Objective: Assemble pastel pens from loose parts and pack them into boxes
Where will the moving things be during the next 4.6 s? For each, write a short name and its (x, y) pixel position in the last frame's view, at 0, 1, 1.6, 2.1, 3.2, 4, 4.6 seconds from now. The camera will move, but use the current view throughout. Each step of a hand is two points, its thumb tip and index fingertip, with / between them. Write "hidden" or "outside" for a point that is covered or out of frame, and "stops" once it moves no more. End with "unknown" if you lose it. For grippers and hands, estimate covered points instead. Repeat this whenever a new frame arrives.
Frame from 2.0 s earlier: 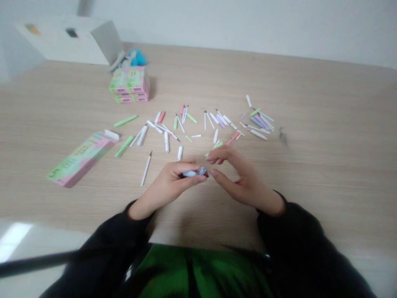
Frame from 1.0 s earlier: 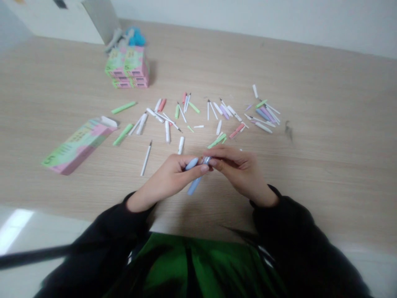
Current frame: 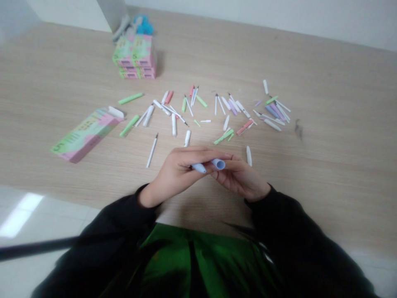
blue pen front barrel: (199, 168) (175, 141) (143, 130) (146, 135) (158, 144) (157, 144) (168, 151)
blue pen rear barrel with clip: (218, 165) (190, 143) (160, 133) (159, 133) (168, 131) (171, 131) (185, 141)
small pale blue pen plunger: hidden hidden hidden hidden (194, 93) (182, 107) (189, 128)
left hand: (219, 167)/(230, 158) (196, 136)/(198, 147) (165, 121)/(168, 134) (166, 126)/(167, 134) (166, 138)/(174, 134) (171, 137)/(180, 133) (185, 149)/(194, 143)
right hand: (211, 163)/(208, 158) (256, 137)/(244, 134) (234, 123)/(223, 123) (211, 121)/(205, 117) (195, 96)/(196, 95) (185, 104)/(183, 108) (196, 121)/(192, 132)

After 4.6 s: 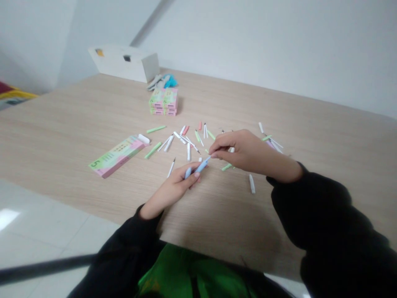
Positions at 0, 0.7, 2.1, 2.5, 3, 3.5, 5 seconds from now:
blue pen front barrel: (188, 173) (188, 175) (214, 145) (210, 154) (210, 153) (213, 158) (219, 165)
blue pen rear barrel with clip: (202, 166) (202, 168) (222, 143) (219, 149) (219, 147) (224, 153) (232, 165)
white ink refill: (238, 137) (238, 137) (238, 137) (238, 137) (239, 121) (254, 126) (252, 154)
left hand: (202, 172)/(208, 168) (204, 174)/(209, 177) (229, 147)/(226, 148) (221, 154)/(221, 158) (220, 153)/(222, 155) (226, 158)/(229, 158) (234, 167)/(237, 170)
right hand: (215, 153)/(211, 160) (231, 161)/(222, 158) (254, 141)/(248, 141) (240, 134)/(237, 135) (235, 113)/(235, 119) (255, 112)/(257, 122) (246, 150)/(252, 156)

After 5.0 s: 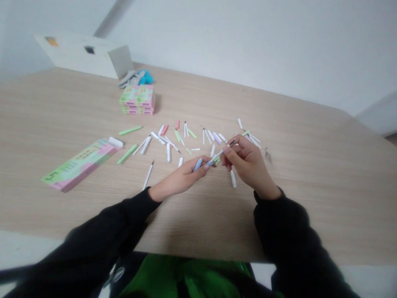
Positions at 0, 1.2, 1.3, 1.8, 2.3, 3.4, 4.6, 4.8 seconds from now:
blue pen front barrel: (198, 165) (196, 157) (196, 157) (188, 165) (182, 151) (190, 152) stops
blue pen rear barrel with clip: (210, 163) (199, 169) (199, 171) (210, 169) (206, 174) (205, 182) (208, 164) (207, 165)
white ink refill: (222, 151) (239, 153) (225, 161) (228, 161) (208, 173) (206, 178) stops
left hand: (212, 165)/(216, 167) (206, 155)/(209, 163) (205, 155)/(209, 164) (195, 143)/(202, 157) (186, 133)/(187, 148) (192, 139)/(191, 151) (210, 158)/(199, 160) (209, 158)/(199, 161)
right hand: (220, 147)/(227, 153) (227, 154)/(228, 161) (206, 168)/(209, 166) (216, 160)/(212, 164) (200, 175)/(202, 178) (205, 185)/(209, 187) (212, 169)/(207, 167) (213, 169)/(206, 170)

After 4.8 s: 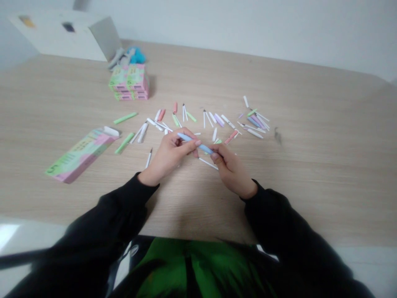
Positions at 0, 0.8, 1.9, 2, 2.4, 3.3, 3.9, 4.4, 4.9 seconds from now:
blue pen front barrel: (186, 137) (192, 143) (195, 144) (195, 145) (195, 146) (200, 149) (198, 153) (200, 146) (196, 137)
blue pen rear barrel with clip: (207, 150) (215, 155) (216, 158) (216, 157) (214, 157) (220, 171) (224, 169) (225, 150) (208, 153)
left hand: (207, 142)/(197, 145) (207, 148)/(202, 147) (208, 153)/(201, 144) (209, 153)/(202, 144) (210, 154)/(203, 146) (212, 159)/(205, 152) (213, 159)/(203, 156) (206, 141)/(199, 149) (205, 142)/(200, 141)
right hand: (213, 154)/(207, 155) (209, 157)/(215, 155) (206, 158)/(209, 157) (206, 160)/(212, 156) (205, 159)/(208, 160) (209, 158)/(207, 169) (212, 159)/(212, 169) (218, 157)/(216, 148) (204, 163)/(205, 164)

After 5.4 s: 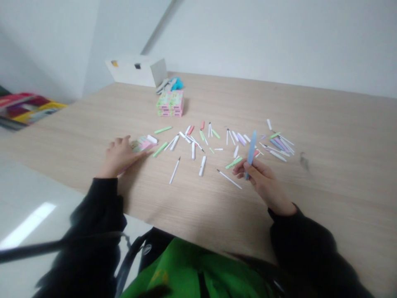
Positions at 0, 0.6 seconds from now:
blue pen front barrel: (254, 142) (263, 130)
blue pen rear barrel with clip: (249, 165) (228, 143)
pink and green pen box: (135, 150) (179, 199)
left hand: (150, 150)/(134, 146) (170, 162)/(171, 157)
right hand: (242, 162)/(239, 169) (212, 145)/(215, 150)

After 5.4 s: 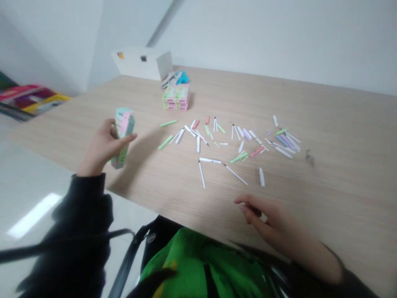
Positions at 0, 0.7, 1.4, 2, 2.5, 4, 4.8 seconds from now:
green pen barrel: (166, 142) (166, 142) (205, 143) (212, 151) (211, 150) (236, 147) (207, 133)
right hand: (243, 207)/(234, 207) (244, 204)/(236, 205) (253, 173)/(245, 174) (242, 162)/(234, 159) (266, 156)/(257, 152) (278, 129)/(274, 138) (227, 143)/(223, 143)

